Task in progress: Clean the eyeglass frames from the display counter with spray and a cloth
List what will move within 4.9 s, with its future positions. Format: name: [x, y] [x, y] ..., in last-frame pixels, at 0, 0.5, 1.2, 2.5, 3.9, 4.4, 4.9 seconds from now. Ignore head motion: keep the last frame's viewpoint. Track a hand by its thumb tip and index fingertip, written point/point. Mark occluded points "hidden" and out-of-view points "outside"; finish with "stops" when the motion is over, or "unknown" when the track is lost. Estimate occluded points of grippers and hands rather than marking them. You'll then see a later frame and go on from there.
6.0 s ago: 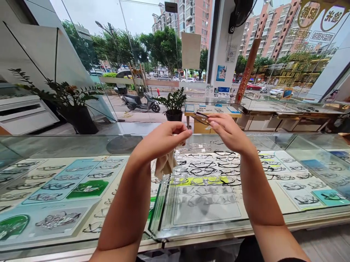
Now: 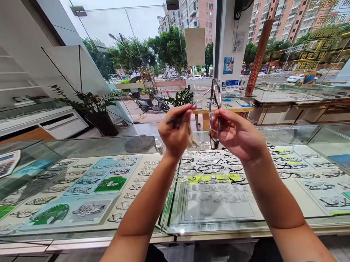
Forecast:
dark-rimmed eyeglasses: [214, 114] [217, 109] [227, 102] [237, 98] [210, 120] [211, 115] [214, 113]
beige cleaning cloth: [190, 138] [180, 147] [185, 154] [152, 154] [184, 148] [184, 154] [170, 147]
small white spray bottle: [159, 145] [159, 145] [159, 145] [156, 141] [184, 121] [195, 126] [172, 111]
left hand: [191, 112]/[190, 108] [185, 104]/[183, 111] [205, 129]/[210, 129] [168, 138]/[160, 140] [182, 103]/[187, 130] [200, 116]/[192, 139] [179, 113]/[173, 124]
right hand: [219, 109]/[216, 113] [220, 109]/[219, 114] [227, 104]/[227, 107] [237, 99]/[235, 105] [206, 121]/[208, 125] [209, 115]/[211, 120] [212, 111]/[214, 117]

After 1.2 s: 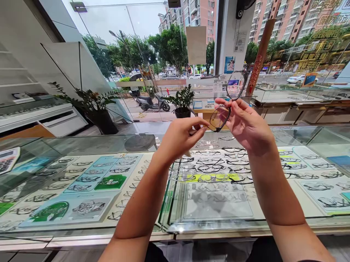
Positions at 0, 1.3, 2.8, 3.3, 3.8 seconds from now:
dark-rimmed eyeglasses: [229, 102] [239, 98] [212, 120] [213, 115] [216, 113]
beige cleaning cloth: [186, 154] [152, 153] [185, 147] [185, 153] [171, 146]
small white spray bottle: [157, 142] [156, 140] [186, 121] [197, 126] [173, 110]
left hand: [207, 129]/[211, 129] [169, 137]/[161, 139] [184, 103]/[189, 129] [201, 115]/[193, 138] [180, 112]/[175, 123]
right hand: [229, 104]/[229, 107] [239, 99]/[237, 105] [207, 120]/[210, 125] [211, 115]/[212, 120] [214, 111]/[215, 117]

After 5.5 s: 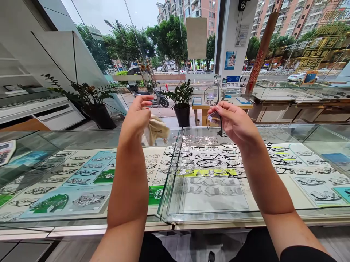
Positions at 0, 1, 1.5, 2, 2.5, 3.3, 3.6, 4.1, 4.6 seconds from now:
dark-rimmed eyeglasses: [215, 106] [214, 111] [217, 107] [221, 105] [216, 104] [220, 102] [224, 100] [219, 99] [215, 100]
beige cleaning cloth: hidden [195, 135] [201, 144] [205, 142] [205, 144] [202, 142] [208, 136] [205, 143] [215, 148]
right hand: [213, 105]/[215, 110] [214, 106]/[214, 113] [217, 104]/[217, 110] [220, 103]/[221, 108] [214, 104]/[216, 110] [217, 101]/[219, 106] [219, 99]/[222, 104] [216, 102]/[218, 107] [214, 104]/[215, 108]

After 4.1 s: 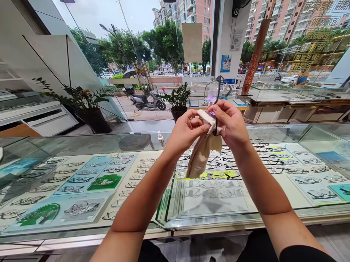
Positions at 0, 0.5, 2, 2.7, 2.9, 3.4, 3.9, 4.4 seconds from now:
dark-rimmed eyeglasses: [215, 103] [211, 104] [213, 102] [212, 103] [211, 102] [210, 103] [209, 104] [209, 112]
beige cleaning cloth: [203, 146] [213, 151] [202, 150] [201, 148] [201, 146] [201, 149] [197, 146] [193, 141]
left hand: [216, 127]/[206, 117] [214, 127]/[210, 124] [206, 123]/[211, 108] [208, 115]/[212, 113] [210, 120]/[211, 121] [208, 114]/[209, 116] [207, 115]/[209, 115] [192, 107]/[198, 117]
right hand: [212, 106]/[214, 110] [210, 108]/[212, 111] [210, 109]/[210, 110] [208, 109]/[210, 112] [210, 109]/[213, 112] [206, 111]/[208, 113] [206, 111]/[207, 113] [209, 117]/[215, 119]

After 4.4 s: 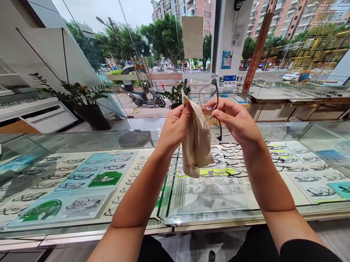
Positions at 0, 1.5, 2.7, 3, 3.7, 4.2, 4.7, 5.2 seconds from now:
dark-rimmed eyeglasses: [212, 108] [210, 119] [217, 118] [217, 121] [198, 94] [203, 90] stops
beige cleaning cloth: [195, 138] [200, 129] [176, 135] [180, 141] [169, 137] stops
left hand: [195, 103]/[200, 114] [208, 117]/[198, 102] [208, 125]/[195, 97] [210, 133]/[200, 98] [193, 104]/[170, 83] [189, 105]/[172, 83] [188, 103]/[178, 90] [190, 105]/[179, 90]
right hand: [212, 113]/[218, 116] [204, 118]/[209, 124] [218, 114]/[220, 123] [218, 120]/[222, 127] [218, 115]/[229, 89] [225, 106]/[235, 86] [227, 103]/[233, 83] [227, 104]/[231, 84]

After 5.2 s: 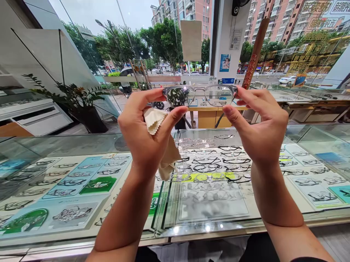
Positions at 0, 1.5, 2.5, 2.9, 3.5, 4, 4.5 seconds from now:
dark-rimmed eyeglasses: [200, 95] [197, 97] [202, 94] [200, 94] [194, 95] [190, 95] [201, 103]
beige cleaning cloth: [164, 144] [161, 144] [167, 147] [170, 145] [169, 138] [165, 139] [170, 136]
left hand: [186, 109]/[174, 92] [185, 109]/[170, 93] [192, 111]/[173, 90] [194, 112]/[171, 88] [192, 109]/[165, 84] [190, 106]/[158, 87] [200, 117]/[173, 93]
right hand: [226, 107]/[231, 86] [223, 110]/[226, 94] [227, 108]/[234, 85] [221, 113]/[233, 81] [220, 111]/[227, 86] [216, 111]/[223, 88] [237, 95]/[232, 98]

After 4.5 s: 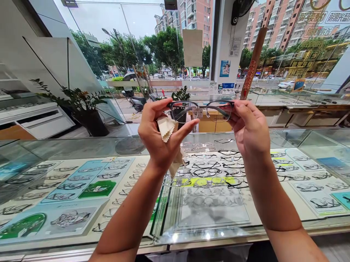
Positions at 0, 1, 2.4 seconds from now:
dark-rimmed eyeglasses: [201, 111] [210, 100] [224, 140]
beige cleaning cloth: [171, 142] [183, 165] [144, 186]
left hand: [200, 123]/[174, 101] [191, 108]/[199, 116] [186, 160]/[179, 151]
right hand: [235, 103]/[230, 105] [209, 120]/[207, 112] [226, 142]/[227, 141]

